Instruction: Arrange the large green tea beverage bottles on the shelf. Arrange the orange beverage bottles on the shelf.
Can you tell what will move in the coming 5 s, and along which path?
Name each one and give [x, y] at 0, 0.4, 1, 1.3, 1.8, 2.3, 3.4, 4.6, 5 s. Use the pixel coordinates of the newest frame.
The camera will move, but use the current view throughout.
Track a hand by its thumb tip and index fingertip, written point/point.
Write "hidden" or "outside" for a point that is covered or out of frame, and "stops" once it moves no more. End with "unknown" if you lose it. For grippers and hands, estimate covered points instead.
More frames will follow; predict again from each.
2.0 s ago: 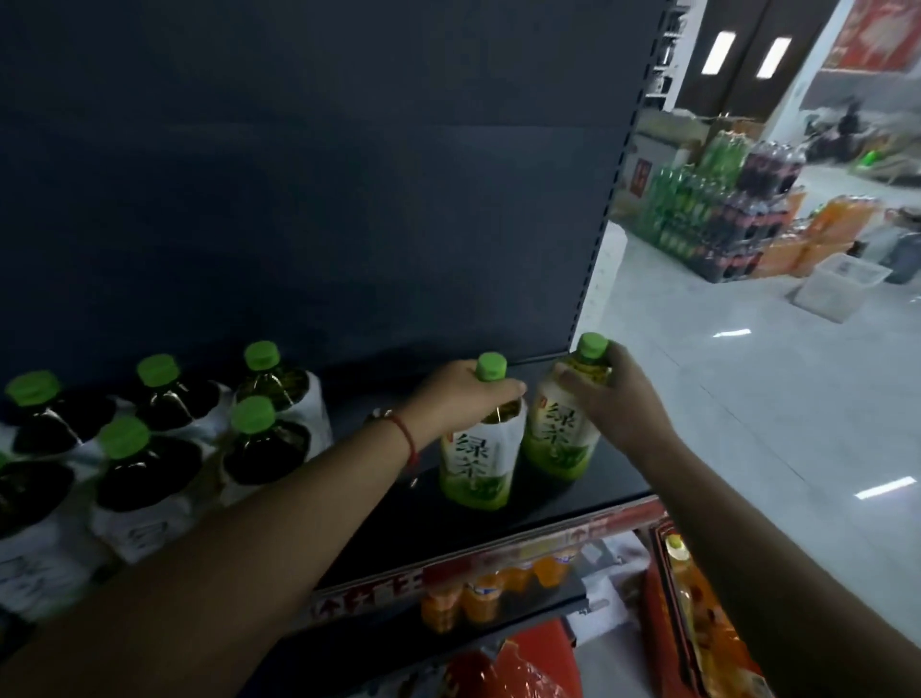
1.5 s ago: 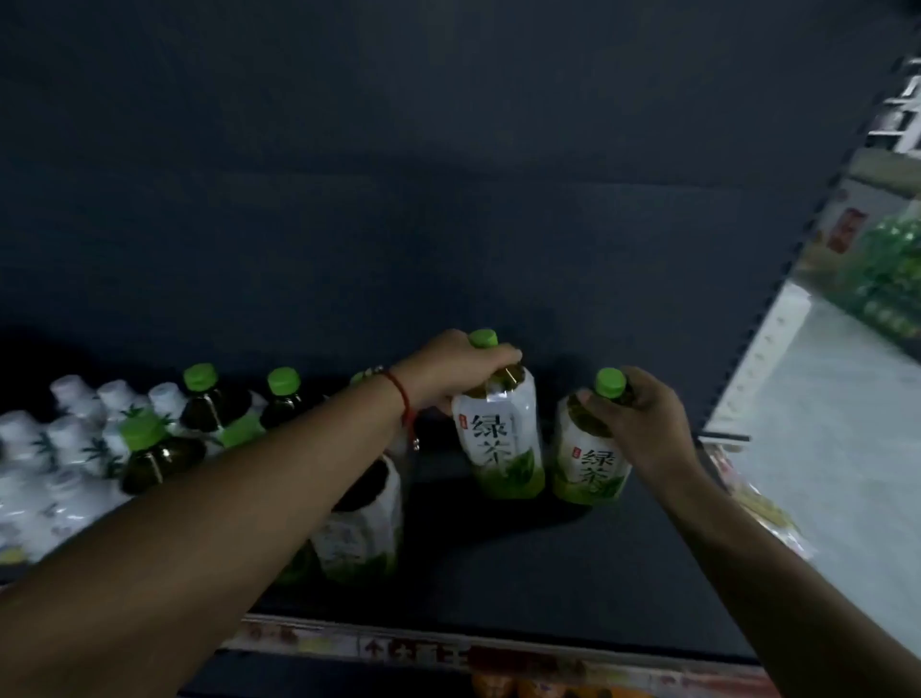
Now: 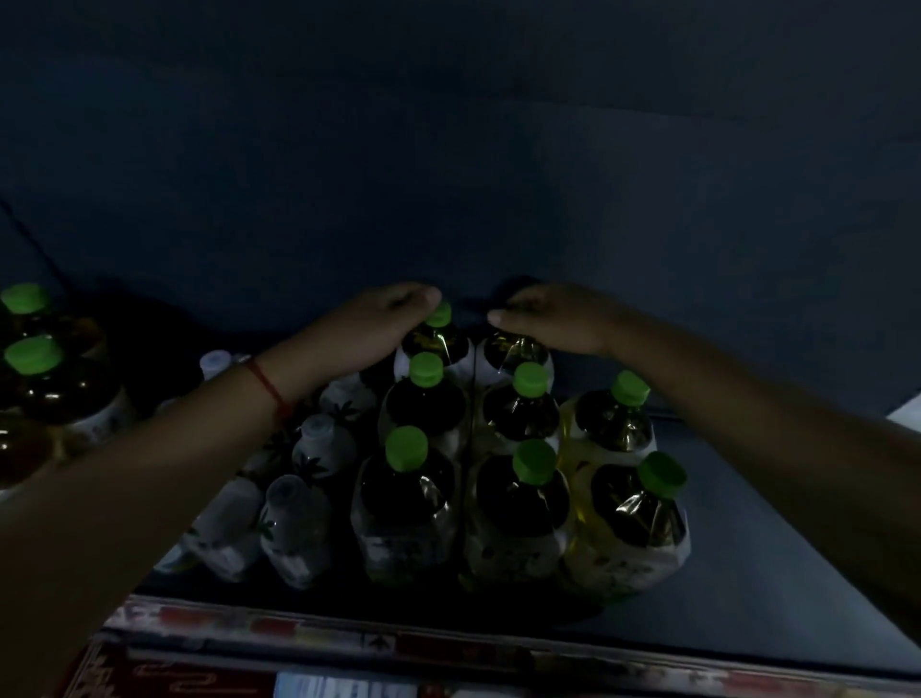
orange soda bottle: [635, 657] [635, 657] [635, 657] [635, 657] [635, 657] [635, 657] [621, 645] [646, 677] [646, 677]
orange soda bottle: [688, 672] [688, 672] [688, 672] [688, 672] [688, 672] [678, 687] [677, 674] [701, 696] [681, 638]
red-capped Dayao cola bottle: hidden hidden hidden hidden [625, 694] [578, 584] [578, 638] stops

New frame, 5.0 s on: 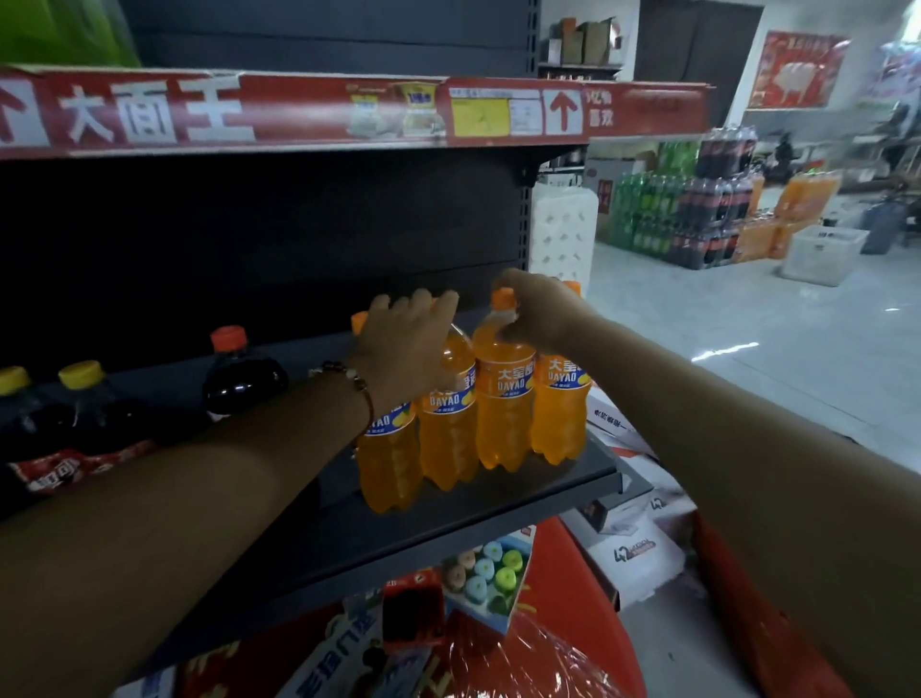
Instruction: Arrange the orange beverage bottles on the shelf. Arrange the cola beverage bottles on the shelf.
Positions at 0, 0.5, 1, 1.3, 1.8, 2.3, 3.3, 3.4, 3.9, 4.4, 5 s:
orange soda bottle: [386, 429] [386, 429] [386, 429] [386, 429] [376, 411] [346, 423] stops
orange soda bottle: [448, 403] [448, 404] [445, 400] [430, 389] stops
orange soda bottle: [505, 383] [501, 381] [501, 381] [501, 381] [494, 385] [488, 375] stops
orange soda bottle: [561, 386] [559, 372] [553, 369] [551, 367] stops
red-capped Dayao cola bottle: [245, 396] [245, 396] [245, 396] [245, 396] [245, 396] [234, 432] [261, 429] [268, 429] [293, 438] [293, 437] [300, 430]
red-capped Dayao cola bottle: outside outside outside outside outside outside outside outside [38, 547] [185, 462] [209, 452]
yellow-capped Coca-Cola bottle: [43, 461] [43, 461] [43, 461] [43, 461] [43, 461] [17, 477] outside stops
left hand: [465, 376]/[451, 285] [524, 343]/[504, 273] [519, 338]/[500, 266] [472, 333]/[454, 256] [403, 385]/[345, 322] [95, 475]/[48, 453] outside outside [86, 498]/outside [241, 425]/[146, 331] [223, 473]/[175, 408]
right hand: [501, 332]/[493, 285] [549, 318]/[565, 289] [546, 313]/[556, 289] [543, 305]/[566, 266] [481, 337]/[486, 272] [176, 378]/[231, 317] [223, 363]/[261, 348] [232, 350]/[275, 352] [255, 354]/[291, 349] [256, 351]/[274, 312] [264, 411]/[279, 316]

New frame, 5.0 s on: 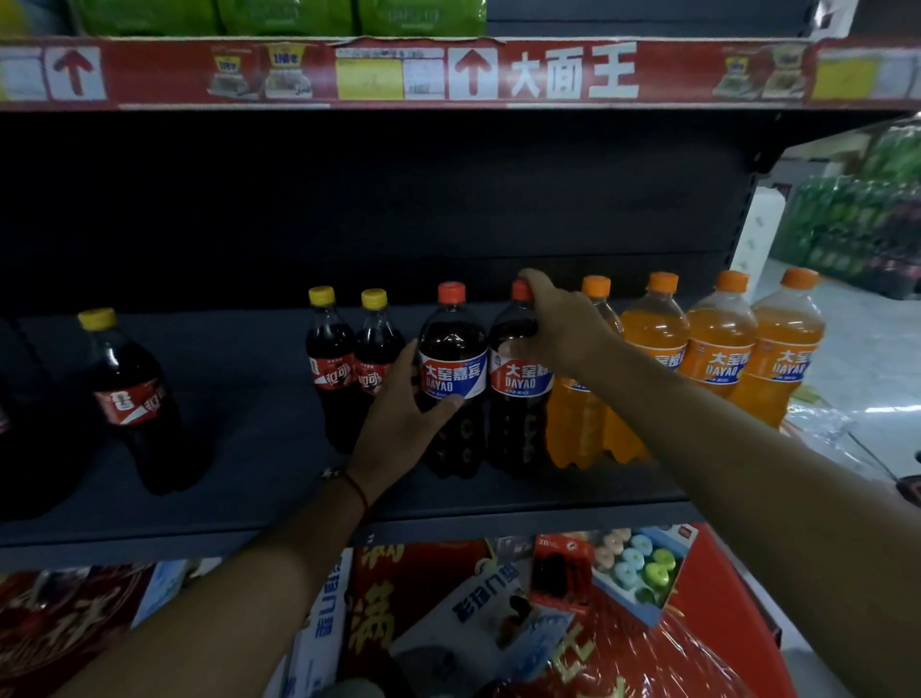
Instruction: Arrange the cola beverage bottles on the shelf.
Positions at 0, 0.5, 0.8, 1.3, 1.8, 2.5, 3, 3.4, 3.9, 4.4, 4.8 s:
red-capped Dayao cola bottle: [520, 377] [501, 359] stops
yellow-capped Coca-Cola bottle: [377, 367] [377, 367] [373, 375] [377, 384] [382, 390] [384, 390] [307, 387] stops
yellow-capped Coca-Cola bottle: [332, 368] [332, 368] [322, 370] [309, 383] [320, 390] [326, 393] [295, 385] stops
yellow-capped Coca-Cola bottle: [131, 402] [131, 402] [131, 402] [131, 402] [131, 402] [131, 402] [131, 402] [117, 404] [170, 405] [233, 408] [231, 407]
yellow-capped Coca-Cola bottle: outside outside outside outside outside outside outside outside [136, 411] [180, 404] [195, 403]
left hand: [463, 398]/[431, 338] [427, 393]/[407, 358] [352, 396]/[320, 373] [336, 432]/[333, 412] [341, 455]/[338, 416] [347, 457]/[344, 413] outside [40, 456]/outside [155, 466]/[146, 430] [220, 468]/[205, 430] [233, 470]/[225, 435]
right hand: [504, 352]/[522, 272] [499, 343]/[527, 261] [353, 302]/[391, 260] [366, 329]/[387, 322] [371, 335]/[370, 306] [379, 338]/[385, 278] [118, 364]/[148, 310] [78, 346]/[101, 348] [144, 347]/[196, 339] [200, 339]/[255, 332] [215, 343]/[232, 319]

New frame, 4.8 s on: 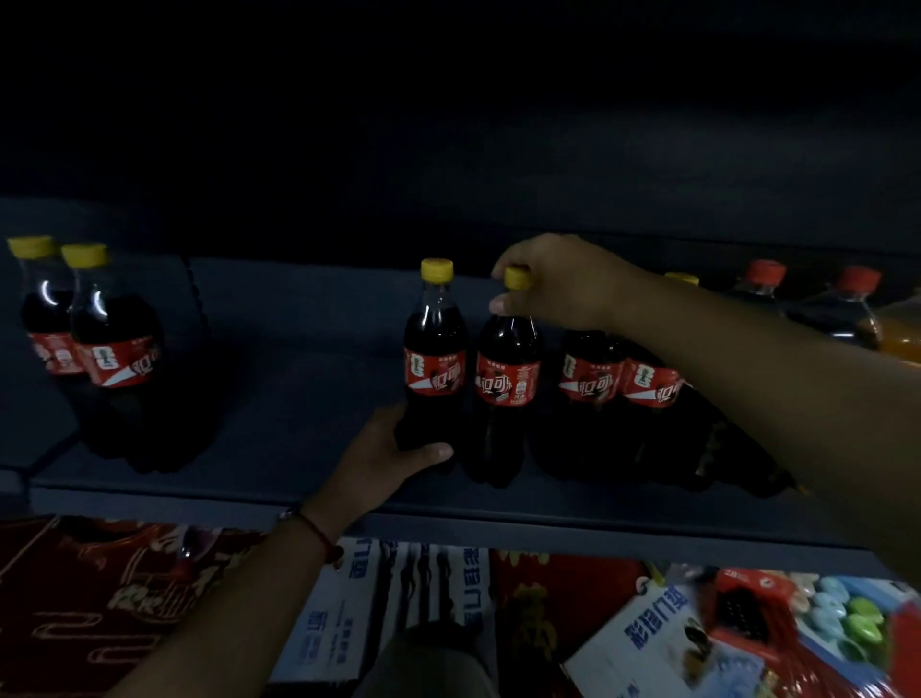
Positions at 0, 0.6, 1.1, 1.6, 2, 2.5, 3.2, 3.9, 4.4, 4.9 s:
yellow-capped Coca-Cola bottle: [507, 380] [526, 376] [481, 358] stops
yellow-capped Coca-Cola bottle: [433, 370] [465, 369] [435, 368] [435, 368] [435, 368] [435, 368] [435, 368] [435, 368] [449, 370] [454, 368]
yellow-capped Coca-Cola bottle: [119, 358] [119, 358] [119, 358] [113, 360] [193, 365] [340, 376] [385, 370] [403, 361] stops
yellow-capped Coca-Cola bottle: [52, 350] [52, 350] [52, 350] [85, 349] [148, 356] [271, 363] [327, 364] [353, 356] [344, 372] [344, 369]
left hand: [452, 448]/[439, 408] [476, 447]/[454, 404] [294, 397]/[284, 373] [95, 388]/[71, 370] [159, 410]/[135, 376] [274, 416]/[262, 379] [331, 434]/[304, 393] [370, 425]/[340, 389] [396, 361]/[410, 238] [396, 362]/[405, 241]
right hand: [488, 304]/[490, 278] [516, 305]/[509, 263] [376, 306]/[372, 243] [54, 307]/[79, 281] [142, 308]/[172, 296] [298, 302]/[334, 285] [365, 302]/[357, 266] [386, 295]/[363, 222] [458, 336]/[445, 257] [458, 328]/[450, 240]

